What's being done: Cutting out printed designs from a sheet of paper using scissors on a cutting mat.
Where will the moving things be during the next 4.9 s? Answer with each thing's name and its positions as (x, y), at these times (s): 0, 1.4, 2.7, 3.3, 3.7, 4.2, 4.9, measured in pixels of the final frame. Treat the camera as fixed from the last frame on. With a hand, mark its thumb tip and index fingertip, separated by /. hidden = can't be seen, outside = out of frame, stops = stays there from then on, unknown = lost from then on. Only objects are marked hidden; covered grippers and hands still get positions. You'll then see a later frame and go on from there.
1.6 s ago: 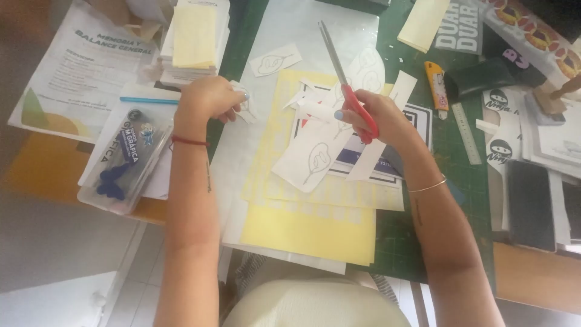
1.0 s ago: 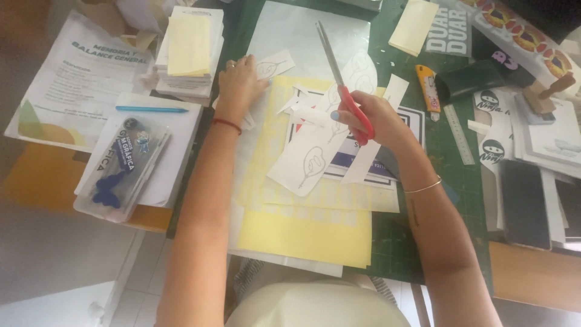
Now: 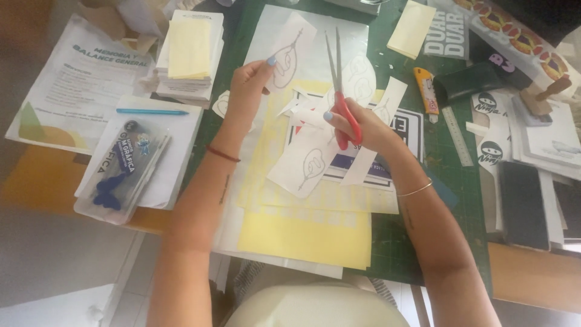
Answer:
short paper piece with flower drawing: (287, 60) (311, 83) (310, 84) (311, 84) (310, 84) (314, 90) (313, 93)
left hand: (272, 62)/(266, 83) (306, 87)/(306, 104) (305, 88)/(305, 108) (305, 92)/(307, 107) (305, 91)/(307, 107) (307, 100)/(307, 112) (307, 99)/(307, 112)
right hand: (324, 115)/(333, 127) (318, 122)/(322, 119) (320, 122)/(321, 119) (321, 115)/(324, 116) (322, 119)/(324, 116) (326, 121)/(327, 112) (327, 115)/(328, 111)

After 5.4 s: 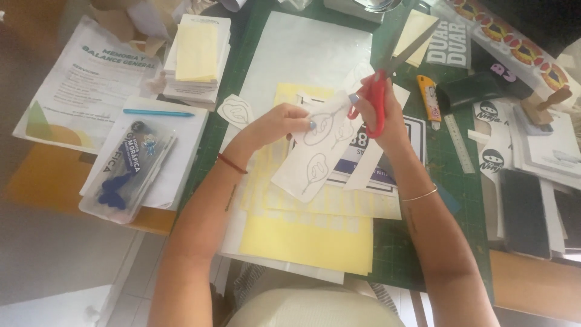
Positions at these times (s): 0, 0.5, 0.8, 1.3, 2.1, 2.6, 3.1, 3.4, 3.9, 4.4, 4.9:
red-handled scissors: (383, 74) (369, 77) (393, 71) (369, 86) (350, 95) (319, 117) (316, 114) (317, 112) (318, 109) stops
short paper piece with flower drawing: (323, 124) (320, 126) (322, 98) (311, 82) (308, 76) (272, 52) (287, 60) (285, 59) (283, 58) (292, 64) (291, 64)
left hand: (309, 125)/(311, 130) (308, 123)/(310, 125) (304, 102)/(315, 118) (313, 92)/(316, 109) (303, 88)/(307, 103) (273, 67)/(277, 83) (289, 74)/(293, 90) (287, 72)/(292, 90) (287, 71)/(293, 88) (297, 77)/(301, 93) (296, 78)/(299, 95)
right hand: (354, 101)/(361, 86) (354, 112)/(356, 95) (361, 99)/(371, 83) (369, 91)/(355, 92) (341, 104)/(338, 97) (308, 144)/(308, 138) (307, 143)/(309, 134) (307, 141)/(311, 133) (311, 140)/(315, 132) stops

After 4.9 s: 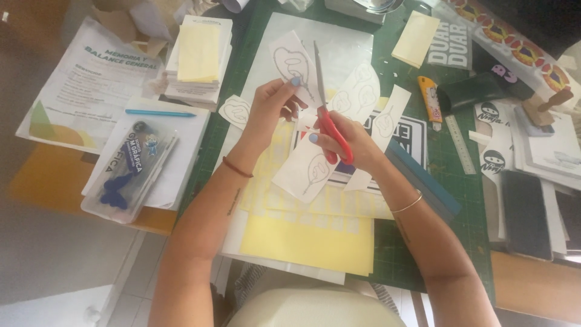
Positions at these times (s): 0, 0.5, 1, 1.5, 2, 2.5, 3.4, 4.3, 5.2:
short paper piece with flower drawing: (292, 65) (290, 65) (293, 66) (294, 65) (298, 73) (298, 73) (298, 76) (304, 87) (300, 88)
left hand: (297, 79)/(300, 96) (304, 84)/(304, 102) (308, 87)/(305, 106) (306, 87)/(307, 106) (312, 96)/(313, 116) (312, 96)/(311, 115) (306, 95)/(304, 107) (302, 108)/(301, 117) (297, 107)/(296, 114)

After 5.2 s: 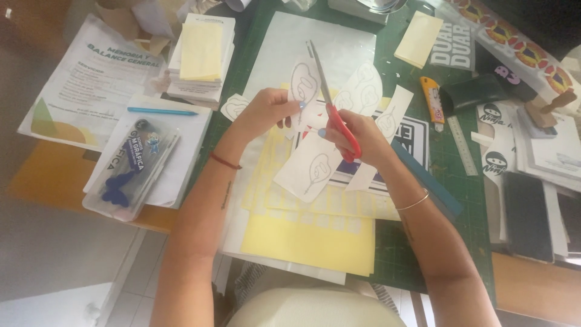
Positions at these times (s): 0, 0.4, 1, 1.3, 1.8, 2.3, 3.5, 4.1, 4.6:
red-handled scissors: (330, 106) (328, 107) (324, 111) (323, 113) (324, 116) (325, 121) (372, 88) (460, 58) (429, 80)
short paper piece with flower drawing: (303, 87) (299, 89) (295, 104) (290, 109) (286, 110) (280, 108) (240, 109) stops
left hand: (299, 107)/(298, 113) (295, 107)/(294, 113) (292, 102)/(295, 105) (292, 105)/(295, 107) (286, 108)/(289, 110) (278, 108)/(279, 106) (220, 101)/(224, 87) (325, 153)/(332, 124) (388, 161)/(375, 124)
right hand: (324, 131)/(325, 128) (324, 135)/(326, 130) (319, 138)/(321, 134) (318, 139)/(323, 135) (323, 141)/(326, 136) (327, 148)/(328, 140) (363, 111)/(368, 119) (434, 76)/(436, 87) (413, 103)/(426, 102)

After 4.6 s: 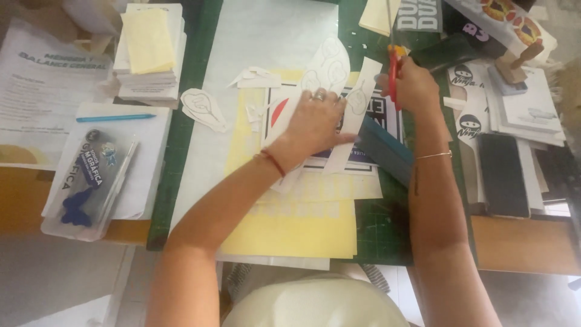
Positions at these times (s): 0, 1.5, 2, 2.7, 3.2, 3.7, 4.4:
red-handled scissors: (392, 49) (377, 29) (349, 49) (306, 81) (306, 78) (306, 76) (307, 73)
long paper strip with one flower drawing: (357, 102) (324, 78) (271, 66) (275, 72) stops
left hand: (360, 140)/(343, 103) (322, 82)/(330, 78) (267, 69)/(273, 71) (274, 73)/(281, 76) (279, 72)/(288, 75) (280, 73)/(288, 75) (273, 74)/(282, 74)
right hand: (379, 76)/(393, 73) (334, 65)/(347, 51) (345, 72)/(332, 75) (297, 110)/(301, 105) (295, 105)/(297, 105) (296, 103)/(298, 103) (302, 104)/(304, 104)

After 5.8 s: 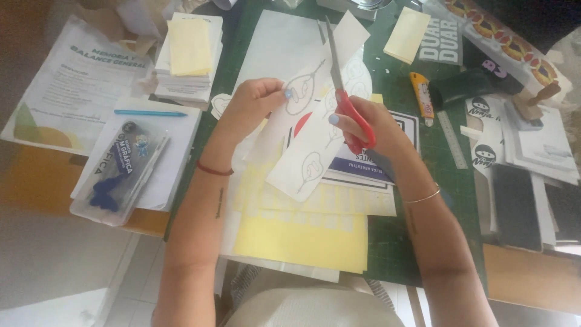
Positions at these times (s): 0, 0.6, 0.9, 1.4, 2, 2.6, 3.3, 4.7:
red-handled scissors: (340, 91) (344, 95) (360, 79) (361, 75) (350, 81) (324, 100) (324, 102) (318, 114)
long paper strip with one flower drawing: (300, 94) (293, 92) (316, 66) (322, 35) (316, 57) (266, 64) (274, 68) (261, 65)
left hand: (284, 98)/(291, 97) (274, 92)/(282, 91) (255, 78)/(291, 83) (291, 118)/(296, 66) (324, 109)/(337, 103) (268, 60)/(274, 40) (279, 66)/(292, 77) (268, 61)/(267, 93)
right hand: (336, 116)/(335, 119) (344, 121)/(343, 123) (355, 102)/(349, 111) (358, 89)/(342, 105) (344, 97)/(333, 113) (313, 130)/(317, 134) (312, 129)/(317, 126) (321, 148)/(323, 141)

